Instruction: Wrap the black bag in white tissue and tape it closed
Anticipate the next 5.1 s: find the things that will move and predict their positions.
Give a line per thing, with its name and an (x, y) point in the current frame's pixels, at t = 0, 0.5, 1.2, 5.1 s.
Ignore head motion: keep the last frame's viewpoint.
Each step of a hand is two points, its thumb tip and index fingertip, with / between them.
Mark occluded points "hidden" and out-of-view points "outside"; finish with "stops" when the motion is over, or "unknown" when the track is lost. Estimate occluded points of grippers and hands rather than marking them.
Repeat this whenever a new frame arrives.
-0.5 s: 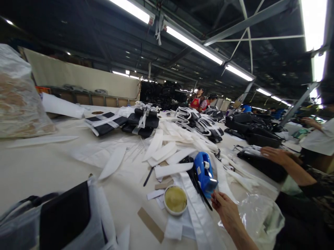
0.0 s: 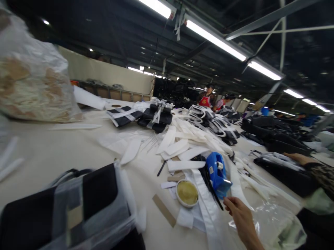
black bag wrapped in white tissue: hidden (83, 241) (92, 237) (82, 242)
strip of clear tape: (226, 197) outside (99, 234) hidden
right hand: (226, 196)/(227, 200) outside (116, 224)/(126, 221) outside

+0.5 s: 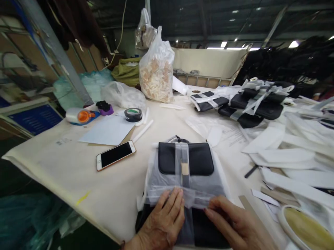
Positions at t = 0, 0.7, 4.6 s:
strip of clear tape: (196, 203) (190, 192) hidden
right hand: (206, 209)/(211, 223) (200, 194)/(210, 198) (198, 213)/(202, 228)

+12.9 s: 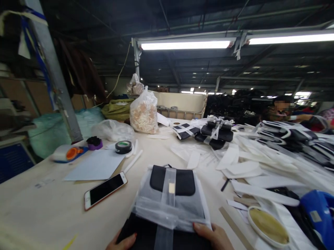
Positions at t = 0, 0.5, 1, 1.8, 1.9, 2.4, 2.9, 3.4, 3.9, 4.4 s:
black bag wrapped in white tissue: (168, 210) (173, 213) (178, 215) (176, 226) stops

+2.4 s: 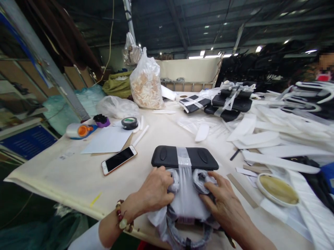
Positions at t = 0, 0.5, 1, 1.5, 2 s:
left hand: (170, 193)/(165, 195) (176, 192)/(171, 197) (173, 191)/(175, 188) (184, 213)/(188, 202) (190, 220)/(195, 191)
right hand: (204, 194)/(203, 194) (206, 196)/(203, 195) (222, 200)/(219, 188) (222, 245)/(216, 228) (183, 245)/(181, 248)

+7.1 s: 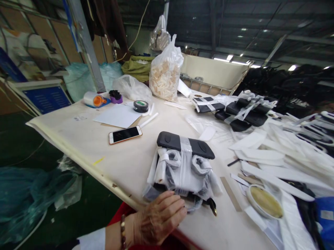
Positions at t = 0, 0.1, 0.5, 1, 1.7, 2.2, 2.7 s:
left hand: (172, 223)/(185, 216) (169, 226)/(182, 219) (177, 197)/(175, 200) (181, 198)/(178, 202) (181, 198)/(178, 199) (181, 198)/(179, 201) (182, 199)/(180, 203)

